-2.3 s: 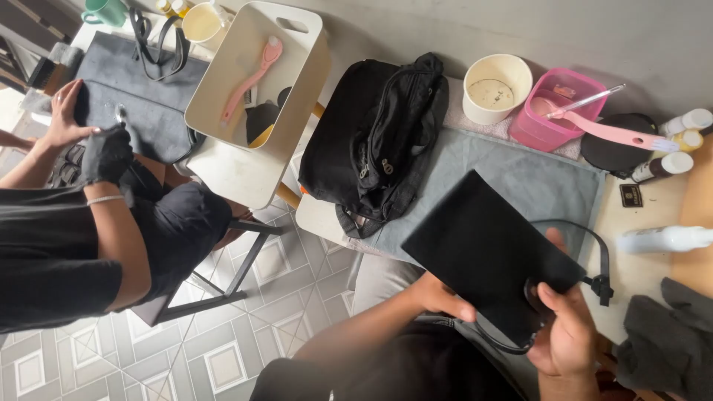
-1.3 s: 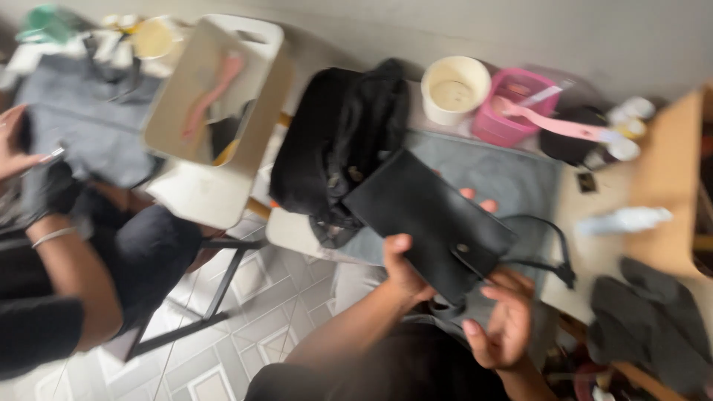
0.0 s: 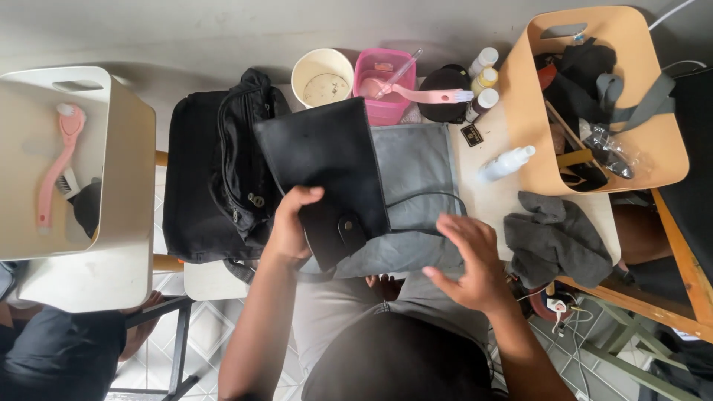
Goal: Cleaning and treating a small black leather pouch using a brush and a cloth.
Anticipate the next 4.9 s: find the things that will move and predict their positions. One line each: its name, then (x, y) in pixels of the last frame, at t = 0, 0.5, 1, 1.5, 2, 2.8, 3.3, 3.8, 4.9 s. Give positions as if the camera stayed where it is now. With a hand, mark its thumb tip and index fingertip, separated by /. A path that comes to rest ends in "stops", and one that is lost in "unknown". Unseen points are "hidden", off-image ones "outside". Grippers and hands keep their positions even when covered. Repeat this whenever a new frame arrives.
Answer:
small black leather pouch with strap: (325, 178) (265, 156) (342, 193) (366, 198) (372, 197) stops
clear toothbrush: (401, 71) (401, 71) (401, 71) (401, 71) (401, 71) (393, 67) (424, 104) (412, 176) (421, 201)
left hand: (314, 190)/(333, 195) (235, 152)/(278, 160) (350, 211)/(342, 194) (364, 203)/(327, 159) (369, 204)/(350, 154) (346, 187)/(336, 148) (347, 187)/(336, 146) (334, 187)/(327, 146) (336, 189)/(335, 147)
right hand: (425, 268)/(437, 223) (502, 267)/(494, 248) (547, 331)/(536, 320) (489, 304)/(478, 290) (450, 182)/(454, 160) (430, 53)/(427, 72) (436, 104)/(439, 112) (441, 184)/(439, 178) (450, 211)/(450, 206)

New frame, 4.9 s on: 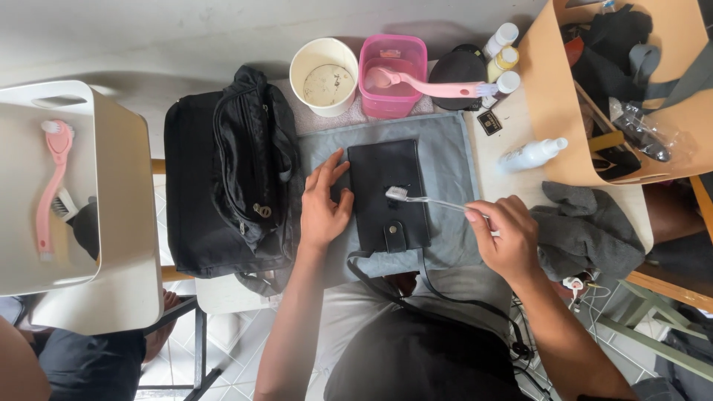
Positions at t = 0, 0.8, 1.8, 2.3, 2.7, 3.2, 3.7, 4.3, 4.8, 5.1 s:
clear toothbrush: (437, 202) (436, 197) (430, 195) (427, 199) (418, 215) (416, 207) (437, 209) (410, 222) (429, 214) (421, 187)
right hand: (469, 212)/(468, 206) (462, 209)/(462, 205) (455, 204)/(459, 204) (450, 208)/(453, 210) (442, 223)/(454, 231) (439, 212)/(455, 224) (462, 212)/(480, 227) (434, 223)/(444, 234) (456, 219)/(460, 234) (440, 200)/(449, 212)

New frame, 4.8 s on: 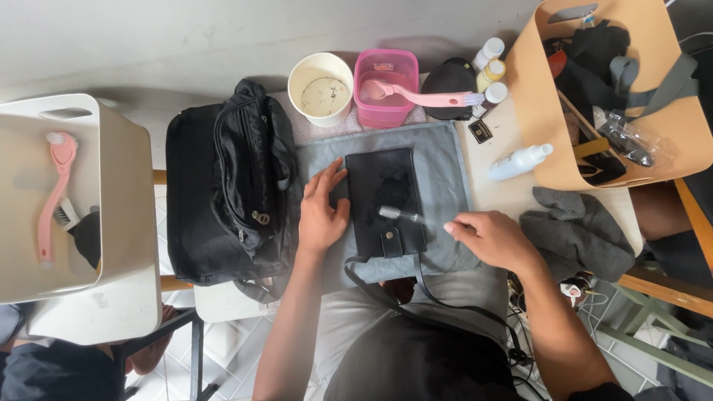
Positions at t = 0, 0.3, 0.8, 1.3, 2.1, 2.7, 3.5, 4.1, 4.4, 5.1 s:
clear toothbrush: (427, 221) (418, 194) (397, 191) (391, 179) (412, 238) (417, 238) (430, 249) (410, 250) (409, 236) (406, 213)
left hand: (340, 204)/(339, 159) (340, 205)/(338, 159) (331, 201)/(318, 153) (333, 204)/(325, 155) (339, 204)/(341, 185) (365, 272)/(357, 267) (365, 283)/(369, 274) (379, 278)/(379, 263) stops
right hand: (453, 224)/(458, 240) (437, 206)/(446, 218) (413, 194)/(422, 211) (408, 188)/(418, 203) (433, 239)/(441, 244) (448, 231)/(462, 247) (450, 245)/(460, 253) (435, 241)/(447, 253) (431, 234)/(444, 246) (425, 214)/(439, 226)

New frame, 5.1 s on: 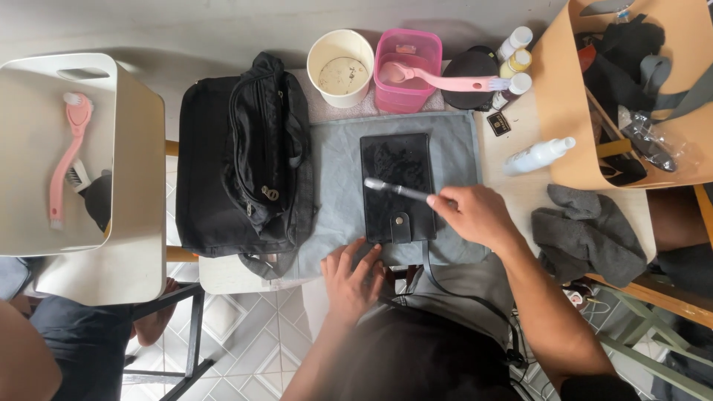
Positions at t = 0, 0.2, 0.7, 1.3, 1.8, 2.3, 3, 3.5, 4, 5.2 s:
clear toothbrush: (412, 194) (441, 178) (458, 188) (454, 180) (454, 180) (454, 180) (454, 180) (459, 183) (424, 219) (418, 172)
pale blue spray bottle: (539, 156) (539, 156) (539, 156) (480, 190) (424, 197) (435, 161) (547, 133) stops
left hand: (377, 261)/(380, 245) (378, 262)/(380, 246) (376, 265)/(376, 249) (377, 264)/(378, 247) (378, 264)/(378, 247) (377, 265)/(378, 247) (372, 258)/(349, 224) (372, 237)/(350, 204) (377, 242)/(360, 206) (376, 244)/(359, 202)
right hand: (431, 200)/(444, 214) (459, 193)/(472, 204) (482, 210)/(493, 200) (468, 209)/(469, 173) (437, 212)/(403, 183) (444, 181)/(413, 137) (524, 152)/(620, 115) (473, 196)/(472, 188) (440, 230)/(430, 223) (432, 191)/(424, 177)

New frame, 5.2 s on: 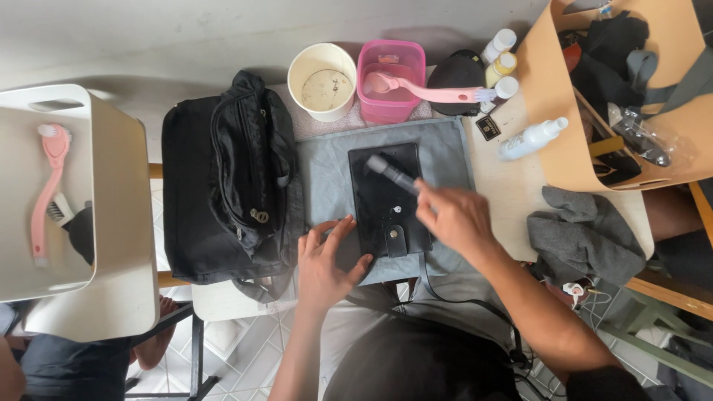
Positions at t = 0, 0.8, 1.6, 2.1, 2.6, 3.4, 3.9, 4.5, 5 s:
clear toothbrush: (408, 184) (391, 184) (409, 204) (425, 188) (375, 84) (448, 169) (449, 208) (410, 224) (411, 202)
right hand: (424, 199)/(415, 185) (403, 196)/(396, 184) (429, 210)/(417, 198) (453, 200)/(443, 188) (402, 76)/(400, 99) (469, 179)/(461, 168) (467, 221)/(456, 207) (426, 223)/(413, 220) (428, 204)/(409, 196)

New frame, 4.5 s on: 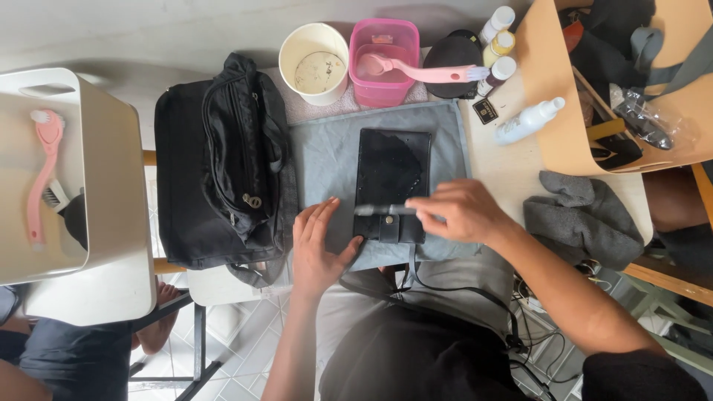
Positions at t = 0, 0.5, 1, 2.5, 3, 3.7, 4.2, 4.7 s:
clear toothbrush: (402, 209) (404, 187) (402, 208) (403, 206) (403, 167) (418, 159) (423, 178) (430, 205)
left hand: (361, 239)/(337, 201) (360, 238)/(336, 200) (355, 240)/(338, 202) (353, 240)/(350, 209) (352, 238)/(355, 226) stops
right hand: (421, 209)/(407, 206) (422, 191)/(404, 183) (421, 208)/(404, 202) (421, 205)/(407, 199) (421, 172)/(406, 165) (435, 168)/(426, 155) (446, 187)/(430, 174) (457, 213)/(435, 200)

